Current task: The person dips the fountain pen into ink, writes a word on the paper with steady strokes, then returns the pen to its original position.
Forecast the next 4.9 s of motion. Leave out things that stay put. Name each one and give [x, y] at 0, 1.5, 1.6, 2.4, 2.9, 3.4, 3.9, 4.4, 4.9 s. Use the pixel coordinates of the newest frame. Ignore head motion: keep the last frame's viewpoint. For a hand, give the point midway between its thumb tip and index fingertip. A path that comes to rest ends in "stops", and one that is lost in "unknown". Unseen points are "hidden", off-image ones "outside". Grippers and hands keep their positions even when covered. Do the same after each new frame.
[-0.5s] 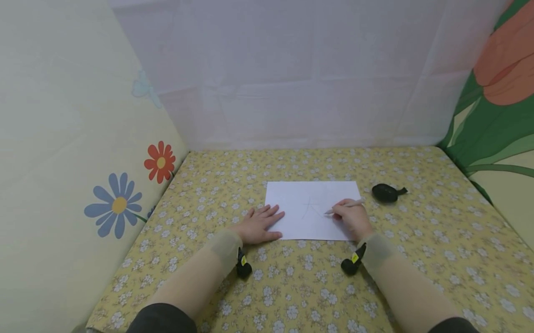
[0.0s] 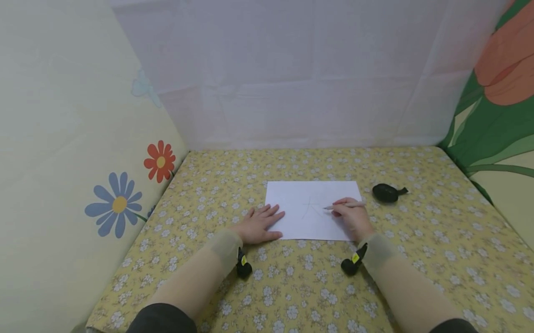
slim silver fountain pen: [344, 206] [390, 197] [393, 197] [415, 199] [422, 201] [420, 200] [412, 199] stops
right hand: [323, 206] [368, 189] [372, 189] [400, 192] [410, 195] [405, 196] [402, 197] [400, 201] [401, 204]

